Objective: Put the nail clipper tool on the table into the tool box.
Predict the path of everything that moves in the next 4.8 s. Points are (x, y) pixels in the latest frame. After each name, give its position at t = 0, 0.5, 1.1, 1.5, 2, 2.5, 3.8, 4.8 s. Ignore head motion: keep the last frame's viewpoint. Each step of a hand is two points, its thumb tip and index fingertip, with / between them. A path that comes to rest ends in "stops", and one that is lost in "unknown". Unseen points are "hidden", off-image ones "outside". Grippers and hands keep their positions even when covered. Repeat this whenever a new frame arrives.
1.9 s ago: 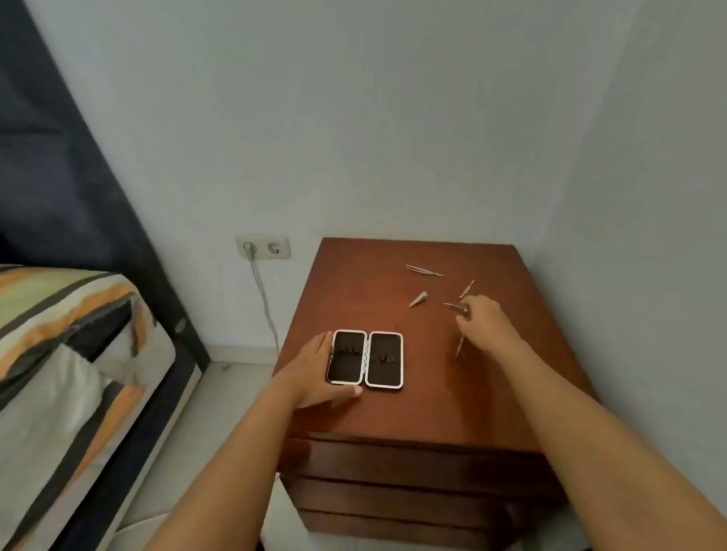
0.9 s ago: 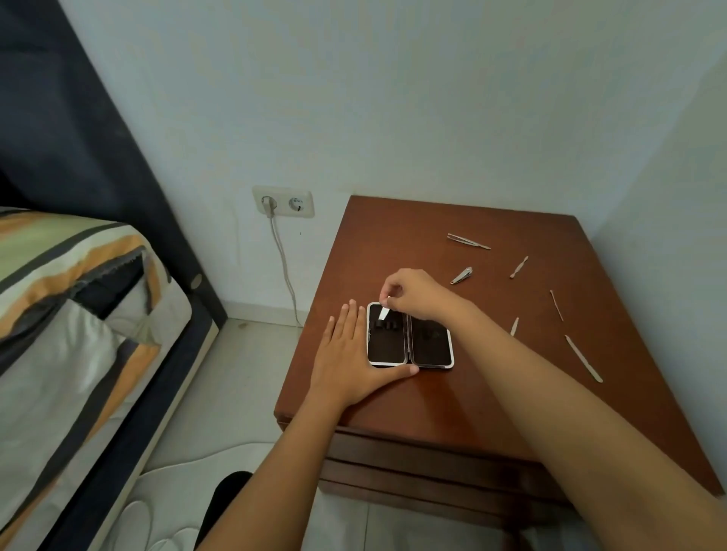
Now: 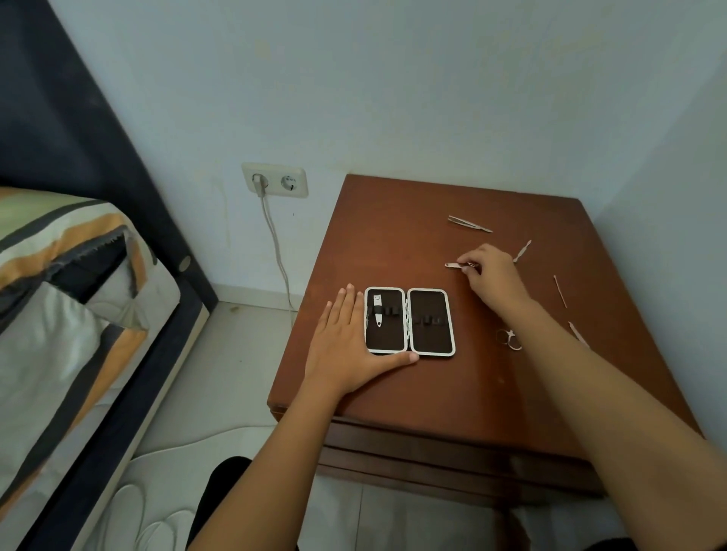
slanted silver nail clipper: (459, 266) (396, 291) (395, 311) stops
small nail scissors: (511, 336) (511, 336) (511, 336) (506, 333) (500, 330) (411, 343) (392, 325) (392, 325)
metal tweezers: (469, 224) (469, 224) (469, 224) (469, 224) (469, 224) (469, 224) (469, 224) (429, 285)
left hand: (416, 354)/(362, 283) (417, 352)/(364, 283) (415, 353)/(364, 282) (408, 352)/(369, 285) (409, 348)/(368, 294) (391, 349)/(370, 302) (392, 352)/(371, 304) (397, 356)/(372, 305)
right hand: (468, 268)/(459, 262) (397, 280)/(398, 274) (385, 294)/(387, 292) (478, 312)/(473, 311) (514, 331)/(510, 341) (428, 347)/(432, 365) (470, 269)/(471, 250) (425, 288)/(422, 254)

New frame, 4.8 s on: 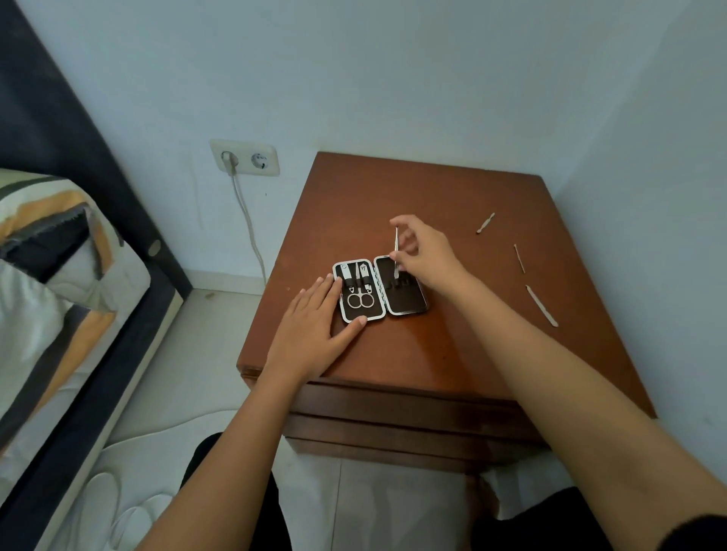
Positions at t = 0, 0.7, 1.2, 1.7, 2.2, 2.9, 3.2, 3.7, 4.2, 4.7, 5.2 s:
metal tweezers: (396, 252) (398, 273) (400, 289) stops
short metal cuticle knife: (485, 223) (485, 223) (485, 223) (491, 219) (461, 265) (449, 272) (430, 291) (420, 296) (416, 292) (411, 281) (410, 278)
right hand: (393, 256)/(389, 222) (395, 284)/(395, 252) (398, 296)/(396, 266) (453, 242)/(473, 223) (467, 292)/(458, 280) (465, 279)/(466, 289) (436, 300)/(435, 302) (427, 302)/(426, 303) (417, 300)/(419, 301) (412, 302)/(412, 281) (414, 309)/(415, 290)

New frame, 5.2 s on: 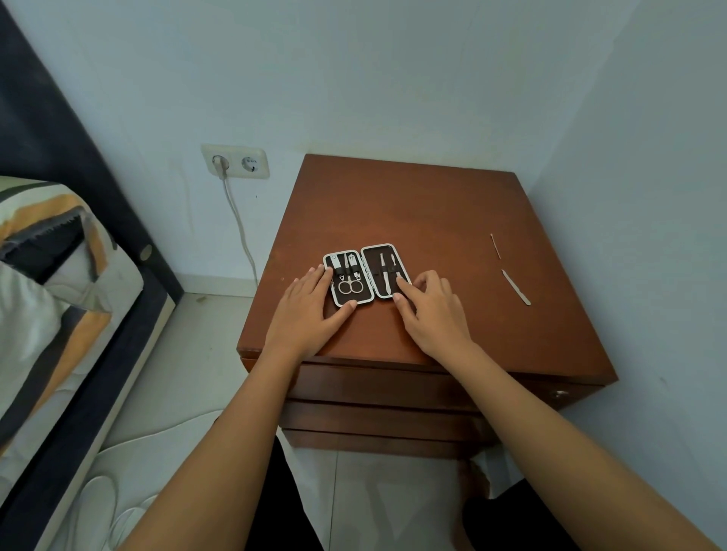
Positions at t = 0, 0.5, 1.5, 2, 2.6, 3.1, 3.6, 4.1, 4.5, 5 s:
flat metal nail file: (517, 287) (517, 287) (516, 287) (508, 286) (399, 286) (407, 277) (385, 287) (378, 272) stops
right hand: (400, 294)/(401, 277) (390, 301)/(387, 287) (523, 301)/(534, 302) (520, 296)/(523, 306) (414, 295)/(403, 294) (417, 289)/(406, 282) (401, 293)/(388, 289) (387, 292)/(380, 274) (387, 301)/(385, 286) (422, 282)/(422, 261)

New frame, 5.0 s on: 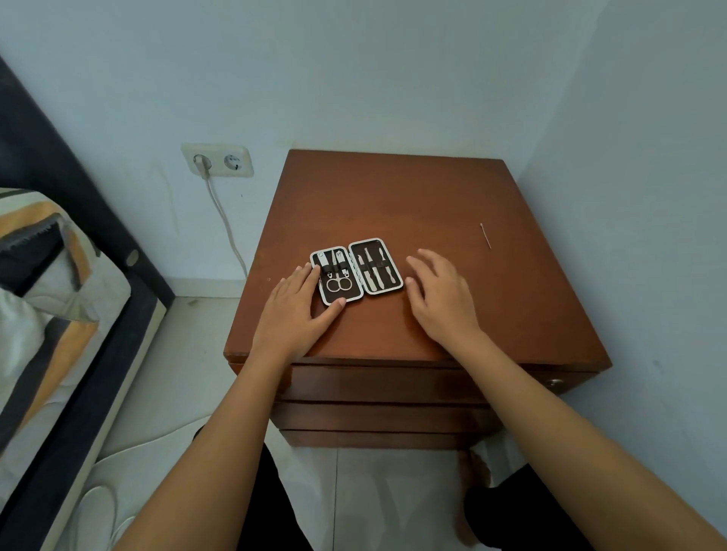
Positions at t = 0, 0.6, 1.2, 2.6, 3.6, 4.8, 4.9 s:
thin metal ear pick: (485, 235) (480, 249) (476, 259) (382, 272) (379, 263) stops
left hand: (342, 296)/(317, 260) (342, 297)/(317, 260) (343, 296)/(318, 260) (342, 295)/(318, 259) (343, 296)/(317, 259) (360, 302)/(317, 260) (365, 307)/(316, 265)
right hand: (412, 276)/(412, 254) (457, 279)/(468, 256) (469, 266)/(480, 269) (393, 278)/(388, 275) (380, 288)/(387, 266) (415, 274)/(414, 283) (409, 274)/(412, 285)

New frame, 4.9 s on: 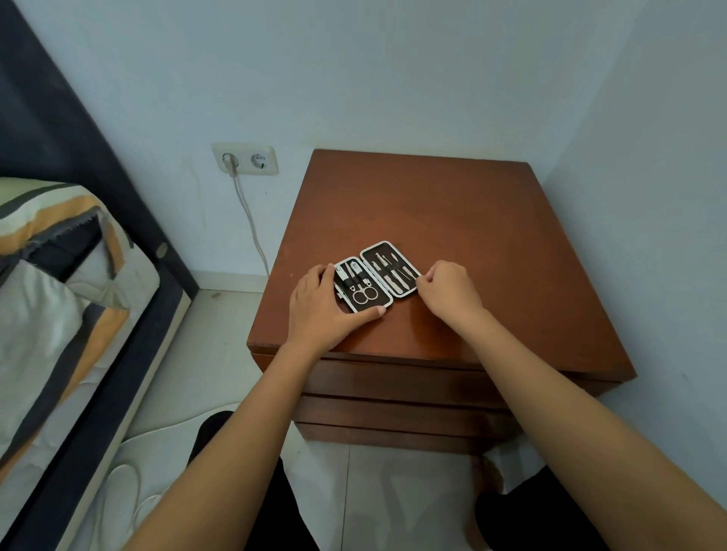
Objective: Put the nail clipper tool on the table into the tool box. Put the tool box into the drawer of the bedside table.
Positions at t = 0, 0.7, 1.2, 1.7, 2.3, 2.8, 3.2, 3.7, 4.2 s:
checkered manicure case: (376, 276) (386, 283) (386, 283) (387, 284) (387, 284) (387, 284) (387, 284) (377, 284) (405, 407)
wooden bedside table drawer: (428, 382) (428, 382) (428, 382) (428, 382) (426, 426) (424, 508) (432, 502) stops
left hand: (382, 306)/(336, 263) (371, 301)/(354, 283) (359, 285)/(347, 271) (252, 326)/(230, 311) (244, 394)/(243, 387) (218, 465)/(219, 459) (317, 327)/(309, 314) (341, 297)/(328, 269) (340, 298)/(326, 271)
right hand: (428, 275)/(430, 287) (426, 294)/(416, 291) (407, 286)/(410, 279) (613, 362)/(631, 349) (644, 435)/(639, 431) (688, 513)/(682, 510) (513, 347)/(509, 340) (376, 300)/(379, 259) (401, 432)/(390, 368)

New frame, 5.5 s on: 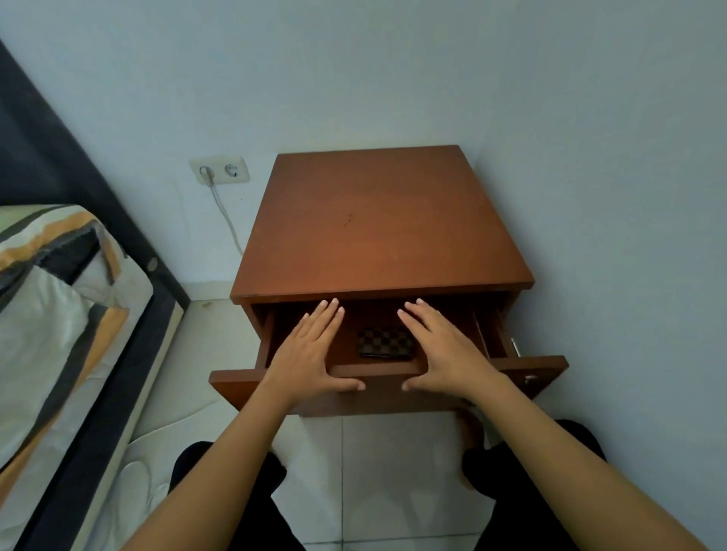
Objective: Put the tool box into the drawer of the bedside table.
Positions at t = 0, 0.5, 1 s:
wooden bedside table drawer: (386, 385) (381, 320) (381, 321)
left hand: (367, 379)/(343, 301) (357, 311)/(335, 280) (360, 309)/(334, 281)
right hand: (399, 385)/(398, 305) (398, 315)/(399, 279) (403, 313)/(398, 280)

